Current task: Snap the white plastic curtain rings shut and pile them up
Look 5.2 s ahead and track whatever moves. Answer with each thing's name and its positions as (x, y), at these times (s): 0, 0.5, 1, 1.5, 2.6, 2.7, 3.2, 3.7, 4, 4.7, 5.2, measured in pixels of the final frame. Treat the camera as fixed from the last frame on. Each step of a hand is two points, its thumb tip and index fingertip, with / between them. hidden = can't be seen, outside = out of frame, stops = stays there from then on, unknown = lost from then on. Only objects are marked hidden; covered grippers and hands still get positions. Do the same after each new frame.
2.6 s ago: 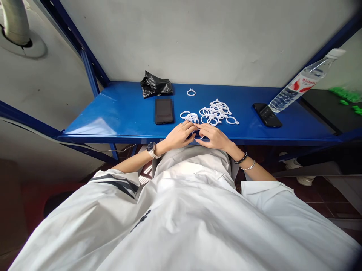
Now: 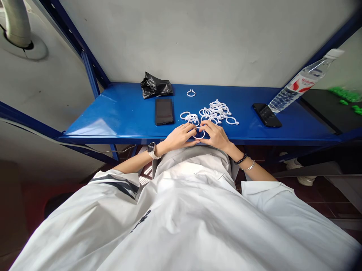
white plastic curtain ring: (199, 132) (198, 130) (197, 125) (196, 128) (194, 131) (194, 131) (194, 131) (194, 131) (194, 132) stops
left hand: (200, 142)/(195, 136) (196, 133)/(195, 135) (195, 128)/(195, 131) (198, 133)/(199, 121) (199, 136)/(198, 128) (198, 135)/(198, 128) (198, 136)/(198, 129) (198, 136)/(199, 126) (199, 138)/(199, 127) (200, 140)/(198, 132) (200, 141)/(198, 132)
right hand: (196, 138)/(199, 132) (201, 131)/(198, 131) (202, 129)/(197, 122) (202, 128)/(198, 125) (200, 132)/(198, 130) (199, 132)/(198, 130) (200, 132)/(200, 133) (201, 132)/(201, 133) (200, 133)/(201, 132) (202, 133)/(201, 135) (201, 133)/(201, 135)

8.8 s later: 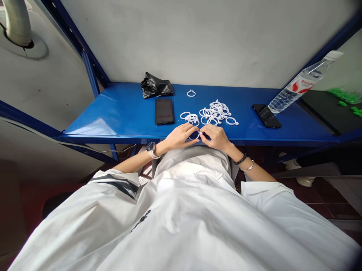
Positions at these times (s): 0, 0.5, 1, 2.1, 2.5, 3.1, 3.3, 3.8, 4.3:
left hand: (200, 140)/(198, 132) (200, 141)/(199, 132) (200, 141)/(199, 133) (199, 139)/(198, 133) (198, 138)/(196, 136) (197, 133)/(194, 137) (197, 134)/(195, 136) (197, 131)/(191, 139) (198, 131)/(192, 140)

